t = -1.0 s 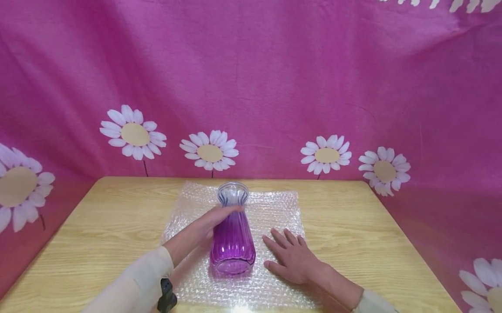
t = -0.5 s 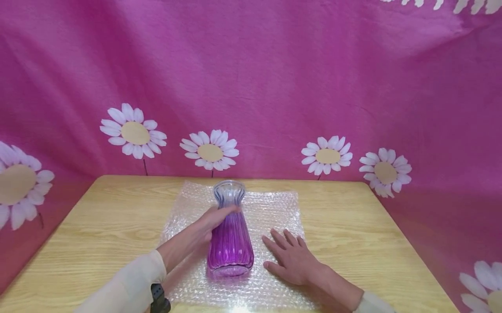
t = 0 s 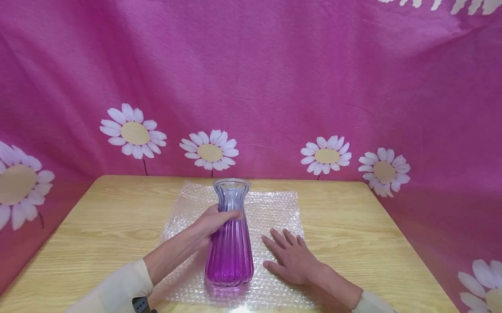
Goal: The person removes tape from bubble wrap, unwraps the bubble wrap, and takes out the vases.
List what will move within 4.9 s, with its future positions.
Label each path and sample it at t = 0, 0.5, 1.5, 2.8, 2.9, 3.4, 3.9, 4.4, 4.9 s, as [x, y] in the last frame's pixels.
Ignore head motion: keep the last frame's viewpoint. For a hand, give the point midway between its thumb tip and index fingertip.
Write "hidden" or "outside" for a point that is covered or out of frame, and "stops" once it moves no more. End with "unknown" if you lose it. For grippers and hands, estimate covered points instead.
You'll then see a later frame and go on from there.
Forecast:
purple ribbed glass vase: [230, 235] [231, 241] [209, 235] [146, 204] [143, 203] [127, 201] [120, 198] stops
left hand: [243, 213] [243, 215] [221, 208] [158, 183] [157, 183] [141, 180] [132, 177] stops

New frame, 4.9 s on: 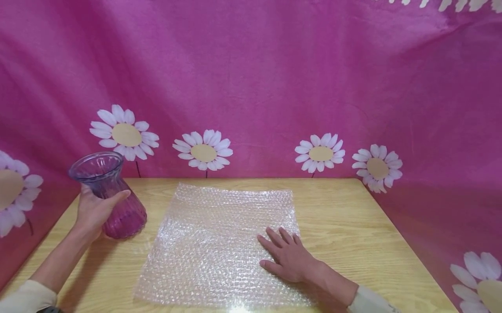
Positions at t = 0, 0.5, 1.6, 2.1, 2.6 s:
left hand: [123, 179] [123, 179] [111, 189] [119, 195] unknown

